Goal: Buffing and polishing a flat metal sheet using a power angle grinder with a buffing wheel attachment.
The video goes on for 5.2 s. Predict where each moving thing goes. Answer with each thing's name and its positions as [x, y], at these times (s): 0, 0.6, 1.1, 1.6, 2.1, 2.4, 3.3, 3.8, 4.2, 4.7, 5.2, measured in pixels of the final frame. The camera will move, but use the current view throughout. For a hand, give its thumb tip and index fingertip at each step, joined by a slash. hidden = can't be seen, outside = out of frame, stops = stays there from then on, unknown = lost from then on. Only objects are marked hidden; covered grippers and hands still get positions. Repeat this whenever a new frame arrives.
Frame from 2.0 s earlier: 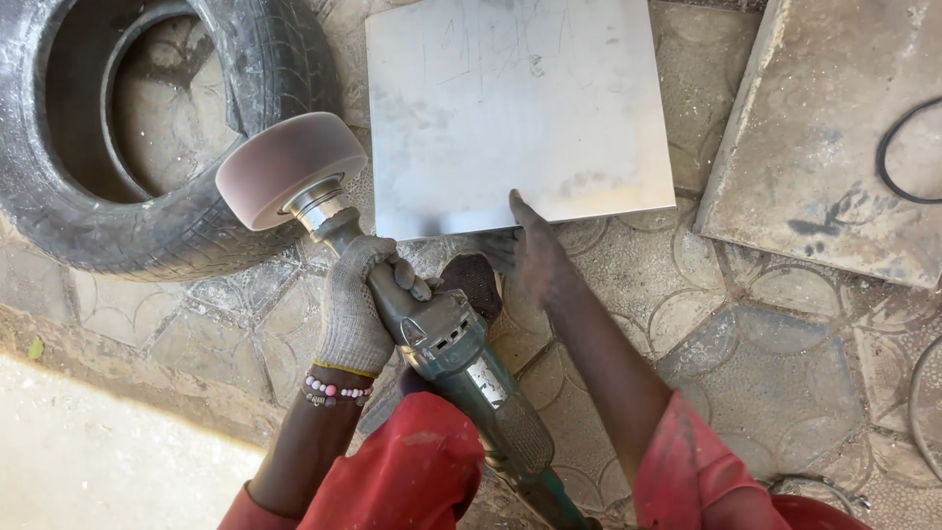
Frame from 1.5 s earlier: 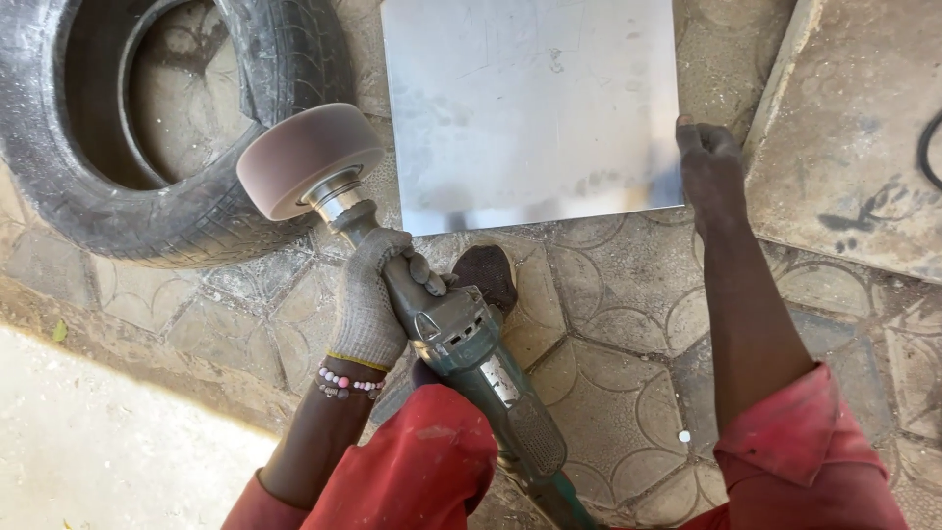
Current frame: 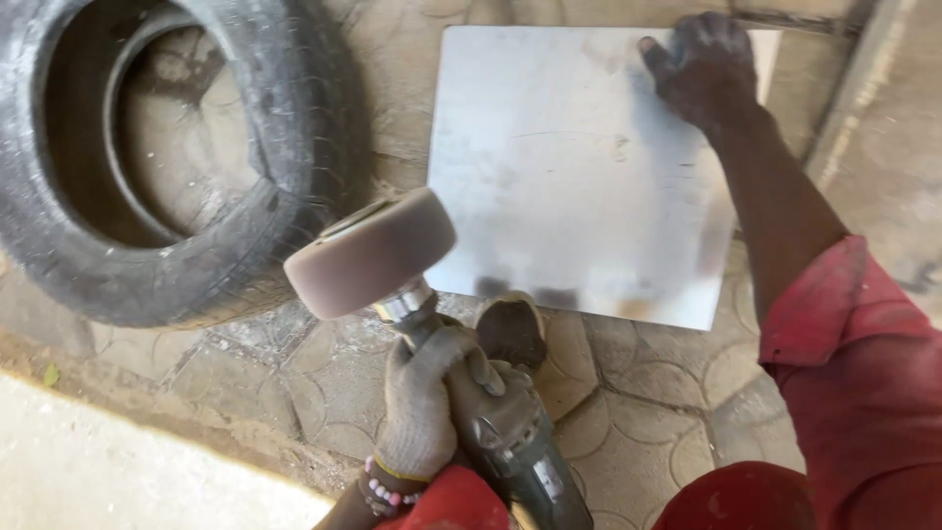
green angle grinder with buffing wheel: [497, 415] [604, 273] [693, 236] [669, 226] [677, 225] [689, 232] [728, 233] [659, 219] [504, 187] [526, 203] [519, 187]
flat silver metal sheet: [592, 171] [571, 186] stops
left hand: [476, 337]/[472, 371] [610, 133]/[598, 159] [754, 126]/[737, 133] [720, 126]/[711, 133] [716, 127]/[708, 135] [738, 135]/[728, 145] [793, 145]/[777, 153] [698, 131]/[688, 135] [502, 101]/[497, 106] [529, 112]/[526, 116] [521, 102]/[517, 110]
right hand: [643, 43]/[681, 39] [652, 453]/[648, 438] [597, 424]/[625, 419] [577, 418]/[602, 405] [583, 420]/[621, 398] [584, 418]/[621, 405] [600, 419]/[632, 417] [566, 418]/[601, 401] [499, 386]/[536, 361] [506, 401]/[546, 381] [499, 394]/[537, 374]

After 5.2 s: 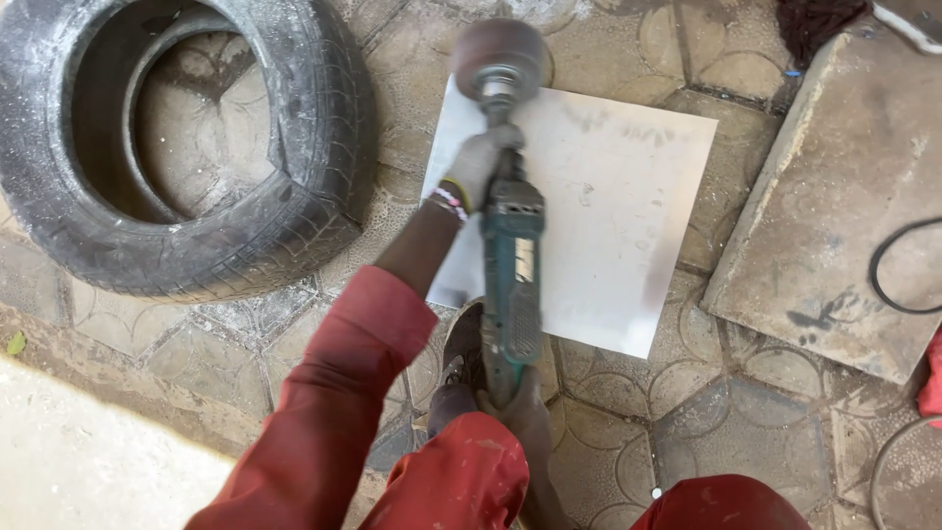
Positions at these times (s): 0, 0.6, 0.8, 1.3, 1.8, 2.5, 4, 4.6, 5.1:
green angle grinder with buffing wheel: [514, 211] [585, 242] [641, 257] [539, 221] [660, 262] [495, 193] [670, 268] [514, 321] [452, 378]
left hand: [522, 140]/[518, 145] [610, 170]/[608, 175] [681, 195]/[673, 195] [558, 149]/[554, 155] [709, 194]/[697, 195] [500, 123]/[494, 125] [719, 201]/[707, 203] [526, 230]/[515, 237] [417, 290]/[413, 305]
right hand: [478, 393]/[513, 379] [505, 414]/[551, 386] [532, 417]/[566, 414] [485, 396]/[522, 384] [546, 417]/[583, 407] [475, 374]/[506, 357] [549, 419]/[586, 411] [664, 342]/[657, 340] [675, 198]/[680, 221]

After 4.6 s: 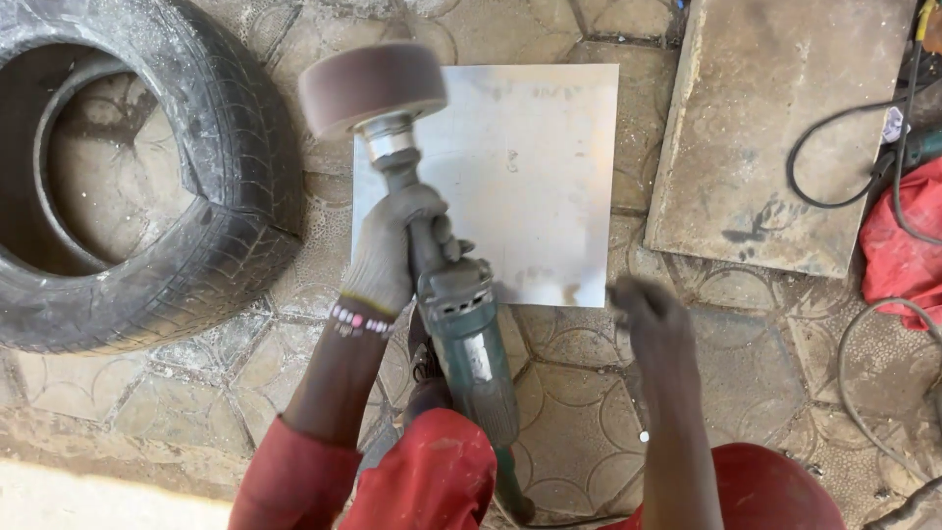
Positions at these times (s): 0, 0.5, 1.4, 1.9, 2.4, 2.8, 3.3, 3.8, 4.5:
green angle grinder with buffing wheel: [456, 294] [410, 364] [418, 376] [417, 372] [422, 377] [426, 383] [442, 377] [484, 253] [591, 184]
flat silver metal sheet: [486, 184] [493, 182] [531, 117] [447, 150] [432, 154] [445, 151] [461, 168] [456, 175] [456, 175]
left hand: [448, 204]/[440, 213] [358, 286]/[357, 301] [369, 291]/[364, 302] [376, 292]/[366, 296] [375, 303]/[374, 305] [385, 311]/[381, 310] [401, 301]/[401, 318] [456, 154]/[444, 160] [612, 110]/[611, 114]
right hand: [611, 287]/[610, 289] [601, 151]/[615, 174] [605, 197]/[592, 209] [460, 264]/[461, 269] [594, 184]/[599, 201] [555, 172]/[573, 198] [557, 221]/[586, 231] [539, 439]/[562, 408] [524, 374]/[557, 362]

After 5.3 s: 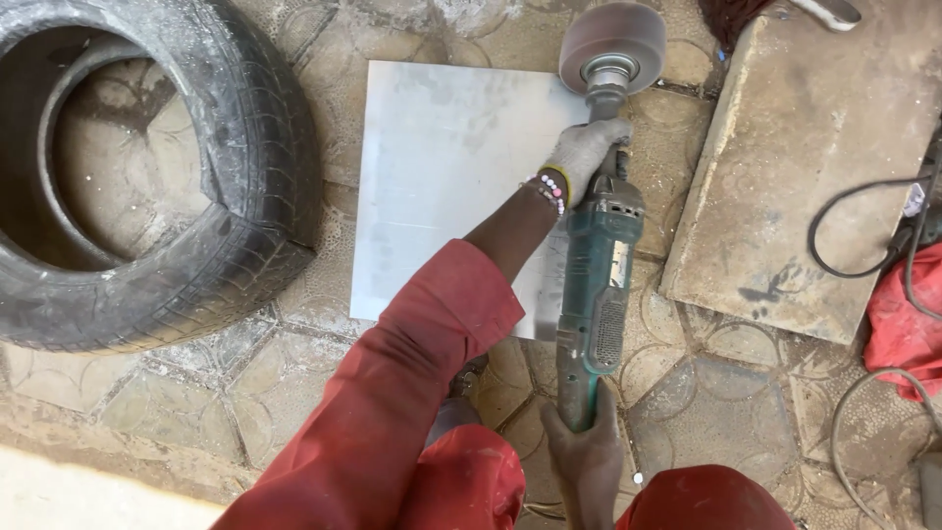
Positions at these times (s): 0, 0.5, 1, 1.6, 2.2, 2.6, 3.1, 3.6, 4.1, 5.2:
green angle grinder with buffing wheel: [606, 213] [587, 210] [606, 219] [469, 180] [480, 213] [586, 222] [450, 197] [471, 203] [602, 225] [421, 188]
left hand: [629, 135]/[624, 141] [606, 134]/[603, 139] [631, 138]/[628, 145] [466, 108]/[459, 110] [480, 131]/[477, 137] [613, 145]/[607, 150] [447, 126]/[439, 126] [470, 131]/[463, 130] [631, 150]/[627, 155] [416, 117]/[406, 117]
right hand: [537, 403]/[572, 390] [534, 403]/[574, 381] [544, 407]/[590, 382] [466, 378]/[506, 336] [469, 415]/[514, 377] [514, 403]/[550, 379] [450, 388]/[490, 347] [459, 392]/[502, 354] [530, 406]/[573, 377] [431, 382]/[463, 339]

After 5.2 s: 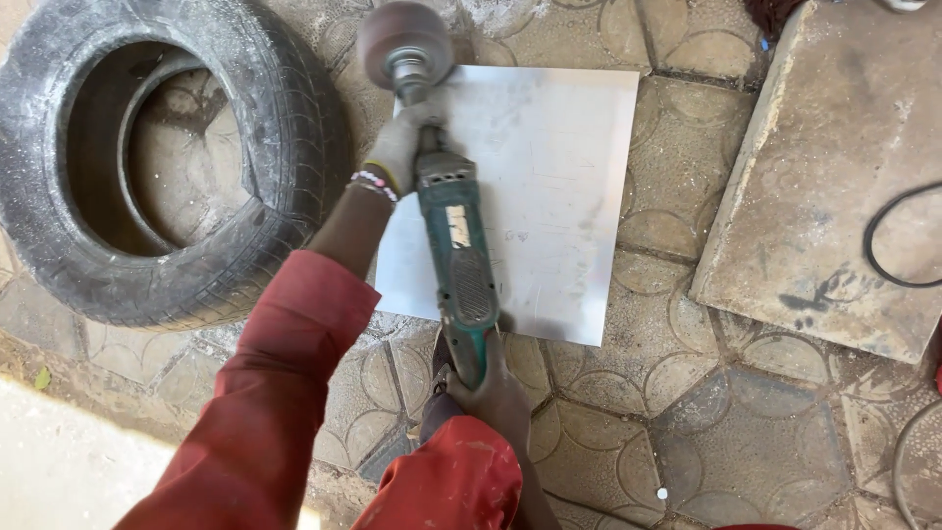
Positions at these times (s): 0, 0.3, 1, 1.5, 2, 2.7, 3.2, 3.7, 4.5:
green angle grinder with buffing wheel: [447, 185] [438, 189] [621, 231] [460, 193] [519, 214] [553, 223] [440, 192] [612, 237] [430, 196]
left hand: [445, 117]/[436, 118] [430, 122]/[422, 123] [650, 152]/[643, 156] [459, 119]/[453, 123] [524, 139]/[519, 139] [564, 144]/[561, 146] [431, 121]/[421, 121] [631, 154]/[625, 158] [423, 127]/[412, 127]
right hand: [451, 375]/[486, 335] [450, 377]/[485, 334] [545, 419]/[598, 401] [457, 387]/[499, 344] [488, 405]/[537, 372] [514, 417]/[552, 387] [460, 382]/[496, 330] [544, 433]/[593, 406] [458, 386]/[493, 335]

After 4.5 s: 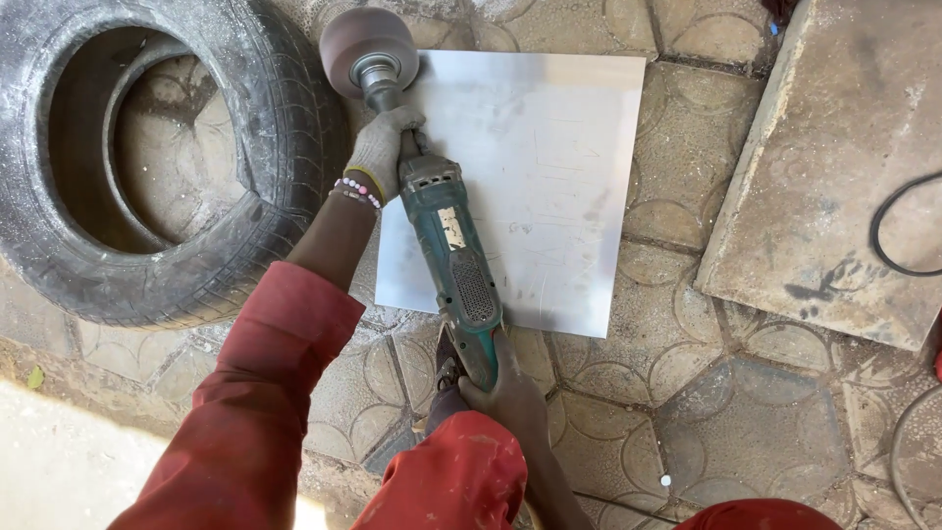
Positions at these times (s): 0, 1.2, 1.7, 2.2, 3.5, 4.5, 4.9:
green angle grinder with buffing wheel: [433, 190] [587, 237] [619, 248] [460, 213] [447, 200] [495, 206] [489, 200]
left hand: [424, 119]/[412, 119] [608, 148]/[601, 159] [642, 158]/[635, 161] [454, 131]/[446, 132] [439, 122]/[428, 123] [496, 119]/[493, 119] [486, 115]/[483, 115]
right hand: [464, 381]/[497, 329] [538, 434]/[585, 398] [555, 438]/[597, 415] [483, 403]/[517, 353] [473, 391]/[506, 345] [487, 394]/[526, 357] [490, 391]/[530, 351]

